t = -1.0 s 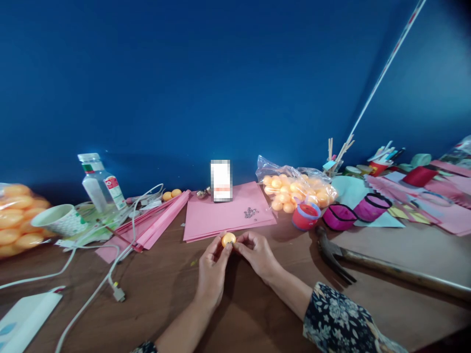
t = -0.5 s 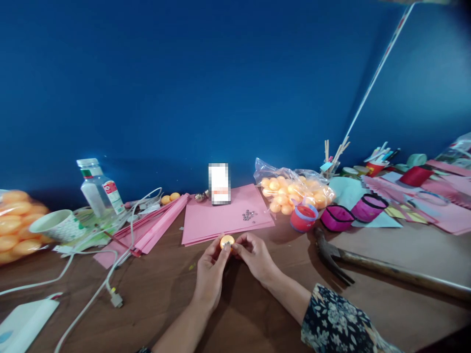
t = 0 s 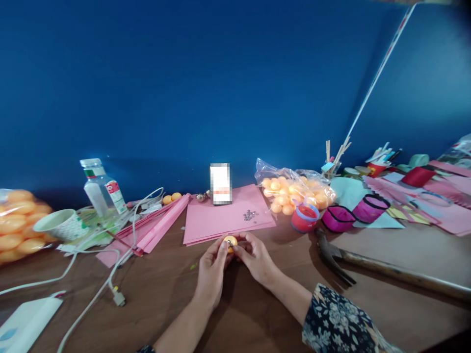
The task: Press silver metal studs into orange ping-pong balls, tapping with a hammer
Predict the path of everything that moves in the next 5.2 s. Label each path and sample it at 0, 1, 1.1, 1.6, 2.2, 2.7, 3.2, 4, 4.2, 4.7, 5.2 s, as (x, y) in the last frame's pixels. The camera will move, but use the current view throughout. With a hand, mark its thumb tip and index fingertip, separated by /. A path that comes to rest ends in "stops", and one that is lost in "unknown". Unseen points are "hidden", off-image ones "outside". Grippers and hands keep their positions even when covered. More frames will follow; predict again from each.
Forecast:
small silver metal stud: hidden hidden hidden hidden hidden (241, 235) (236, 240) stops
right hand: (234, 247)/(232, 239) (246, 232)/(241, 227) (256, 224)/(253, 219) (258, 221)/(254, 222) (248, 229)/(246, 232) (242, 234)/(242, 238) (238, 240)/(239, 241) (234, 244)/(234, 249) stops

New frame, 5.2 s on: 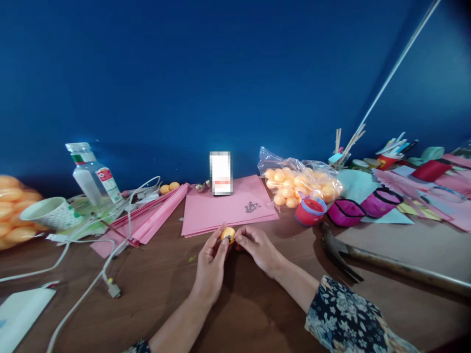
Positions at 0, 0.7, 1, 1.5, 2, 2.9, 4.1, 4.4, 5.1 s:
right hand: (236, 236)/(236, 240) (236, 237)/(235, 241) (235, 237)/(236, 241) (235, 239)/(237, 241) (235, 238)/(238, 241) (236, 237)/(240, 236) (232, 250)/(229, 231) stops

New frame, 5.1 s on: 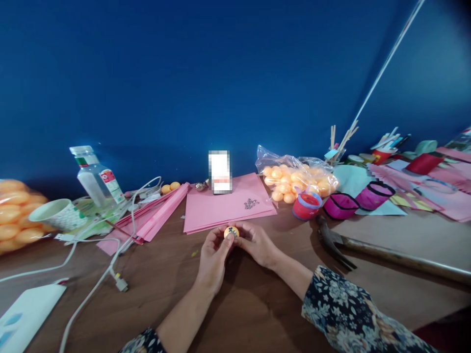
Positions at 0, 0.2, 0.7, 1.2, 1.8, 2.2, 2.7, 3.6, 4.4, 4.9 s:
right hand: (232, 239)/(227, 226) (231, 243)/(226, 226) (252, 213)/(248, 206) (261, 204)/(259, 205) (242, 227)/(240, 231) (240, 227)/(239, 230) (239, 230)/(239, 232) (239, 230)/(239, 235) stops

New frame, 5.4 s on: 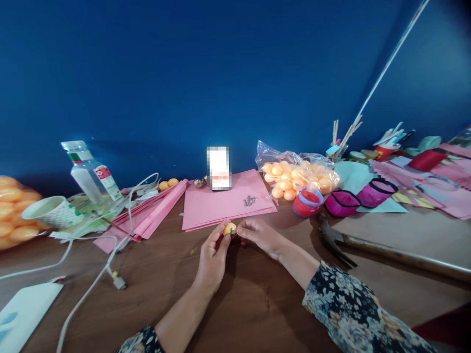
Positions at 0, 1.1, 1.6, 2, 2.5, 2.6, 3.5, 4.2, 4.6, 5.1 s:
right hand: (236, 230)/(238, 234) (236, 229)/(236, 233) (236, 229)/(237, 233) (237, 226)/(239, 231) (233, 235)/(231, 228) (232, 240)/(231, 227) (253, 231)/(249, 225) (239, 247)/(235, 231) (234, 230)/(229, 220) (234, 232)/(229, 223)

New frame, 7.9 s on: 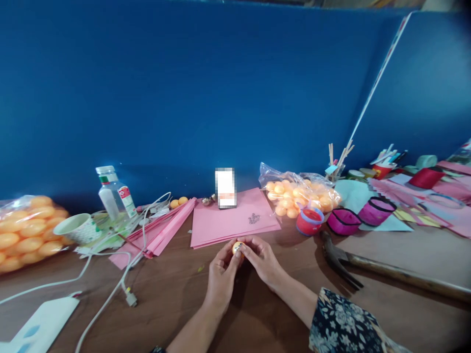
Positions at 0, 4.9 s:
right hand: (243, 246)/(239, 243) (258, 271)/(252, 261)

